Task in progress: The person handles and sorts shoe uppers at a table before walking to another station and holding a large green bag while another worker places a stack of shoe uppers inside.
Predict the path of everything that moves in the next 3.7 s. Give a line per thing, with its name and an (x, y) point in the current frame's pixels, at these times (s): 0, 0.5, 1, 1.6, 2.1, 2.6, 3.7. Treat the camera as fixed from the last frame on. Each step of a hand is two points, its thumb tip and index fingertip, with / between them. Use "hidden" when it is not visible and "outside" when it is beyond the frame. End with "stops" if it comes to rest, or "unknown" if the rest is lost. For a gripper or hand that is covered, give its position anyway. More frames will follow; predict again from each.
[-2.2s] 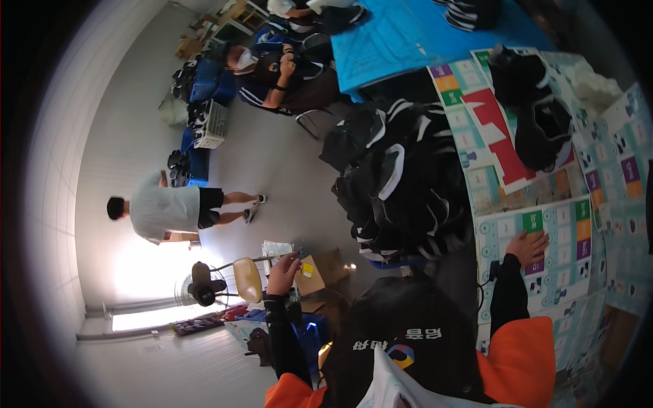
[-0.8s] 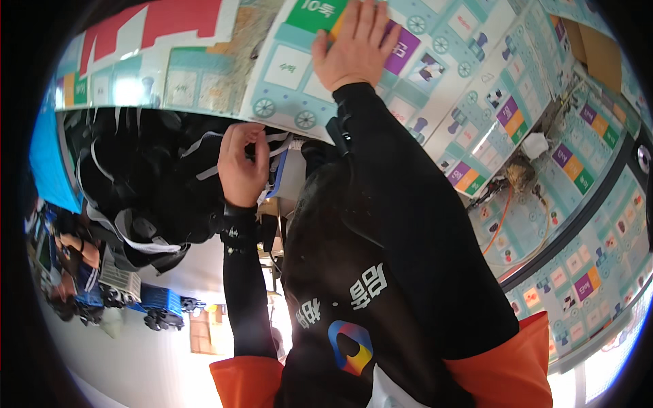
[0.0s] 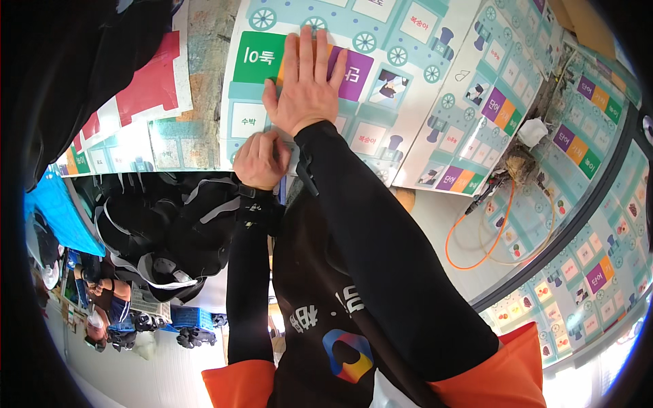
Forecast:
left hand: (278, 138)/(275, 137) (279, 139)/(276, 136) (280, 140)/(277, 136) (294, 147)/(286, 143) (294, 139)/(283, 137) (284, 157)/(279, 155) outside
right hand: (271, 83)/(295, 38) (271, 82)/(296, 36) (274, 83)/(298, 37) (281, 76)/(305, 33) (286, 75)/(304, 32) (291, 62)/(305, 26) (274, 59)/(284, 47)

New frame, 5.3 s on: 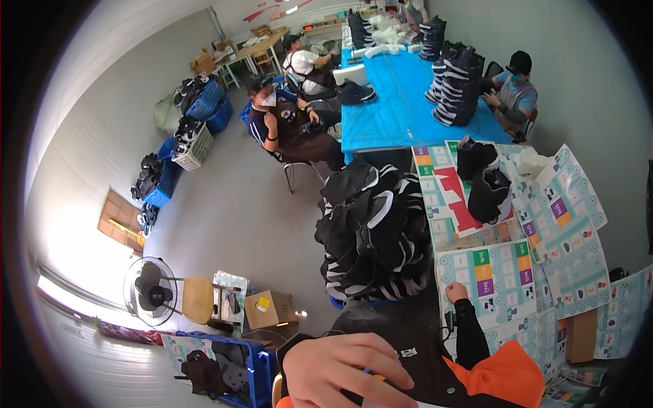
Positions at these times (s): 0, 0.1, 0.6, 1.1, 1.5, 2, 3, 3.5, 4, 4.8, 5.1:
left hand: outside (297, 375)/(417, 356) (449, 355)/(511, 302) (427, 243)/(434, 255) (388, 282)/(386, 278) (413, 275)/(434, 263) (386, 328)/(440, 309) (358, 360)/(413, 332) (304, 275)/(305, 252) (279, 269)/(283, 261) (267, 276)/(272, 269)
right hand: (445, 286)/(447, 288) (448, 286)/(449, 289) (451, 290)/(457, 291) (464, 279)/(478, 278) stops

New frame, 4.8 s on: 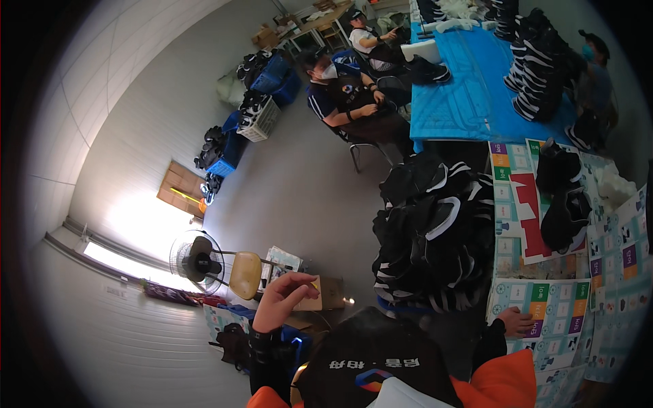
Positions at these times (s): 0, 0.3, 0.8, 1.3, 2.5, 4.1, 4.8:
left hand: (306, 290)/(313, 280) (293, 295)/(300, 286) (287, 304)/(290, 295) (289, 294)/(296, 287) (228, 233)/(234, 231) (251, 132)/(256, 133) (230, 136)/(234, 136)
right hand: (521, 312)/(533, 316) (522, 313)/(533, 317) (521, 314)/(533, 317) (519, 314)/(533, 317) (374, 205)/(373, 200) (318, 126)/(319, 125) (206, 110)/(205, 109)

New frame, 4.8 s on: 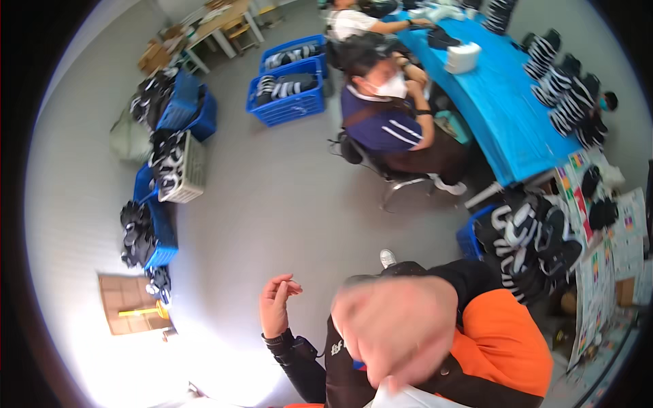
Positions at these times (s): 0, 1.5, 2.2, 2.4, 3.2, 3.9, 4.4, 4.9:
left hand: (283, 282)/(289, 276) (148, 165)/(151, 164) (166, 96)/(168, 96) (175, 81)/(177, 82) (206, 40)/(208, 41) (228, 24)/(230, 26) (247, 11)/(248, 12) outside
right hand: (384, 347)/(379, 347) (285, 173)/(286, 178) (241, 96)/(242, 99) (252, 95)/(252, 98) (258, 77)/(257, 80) (253, 58)/(251, 60) (256, 57)/(254, 59) (281, 34)/(281, 36)

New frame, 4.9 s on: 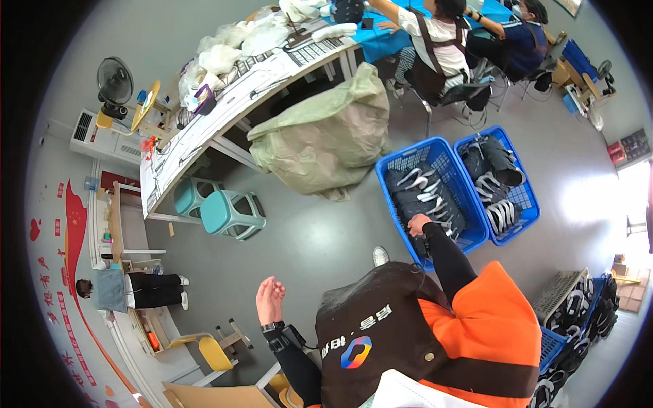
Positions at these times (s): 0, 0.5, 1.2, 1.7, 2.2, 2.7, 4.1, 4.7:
large green woven bag: (324, 138) (324, 138) (324, 138) (324, 139) (306, 140) (298, 130) (353, 105) (361, 76)
left hand: (270, 281)/(274, 278) (246, 183)/(256, 187) (267, 145)/(275, 151) (273, 133)/(286, 143) (270, 129)/(273, 131) (258, 123)/(261, 129) (305, 48)/(310, 51) (312, 5)/(319, 10)
right hand: (410, 226)/(412, 228) (386, 169)/(384, 174) (382, 90)/(378, 94) (366, 89)/(377, 102) (335, 95)/(345, 106) (320, 97)/(326, 103) (446, 109)/(440, 105) (460, 86)/(454, 80)

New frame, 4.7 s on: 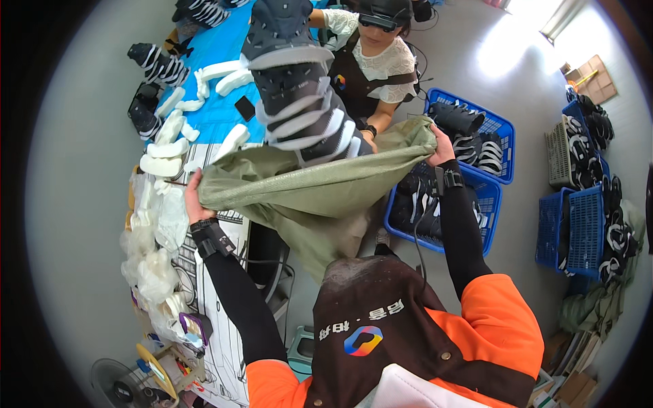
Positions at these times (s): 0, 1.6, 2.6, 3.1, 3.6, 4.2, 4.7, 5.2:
large green woven bag: (321, 192) (352, 186) (367, 174) (344, 167) (322, 200) (316, 222) (336, 207) (336, 221)
left hand: (196, 171)/(208, 168) (232, 148)/(243, 146) (252, 141)/(260, 141) (245, 169)/(250, 166) (196, 214)/(210, 205) (239, 210)/(254, 213) (266, 226)/(271, 219) (239, 225)/(252, 217)
right hand: (431, 123)/(420, 121) (455, 144)/(452, 132) (463, 148)/(460, 136) (437, 171)/(431, 160) (451, 201)/(432, 188) (424, 247)/(412, 236) (426, 236)/(409, 229) (420, 247)/(405, 240)

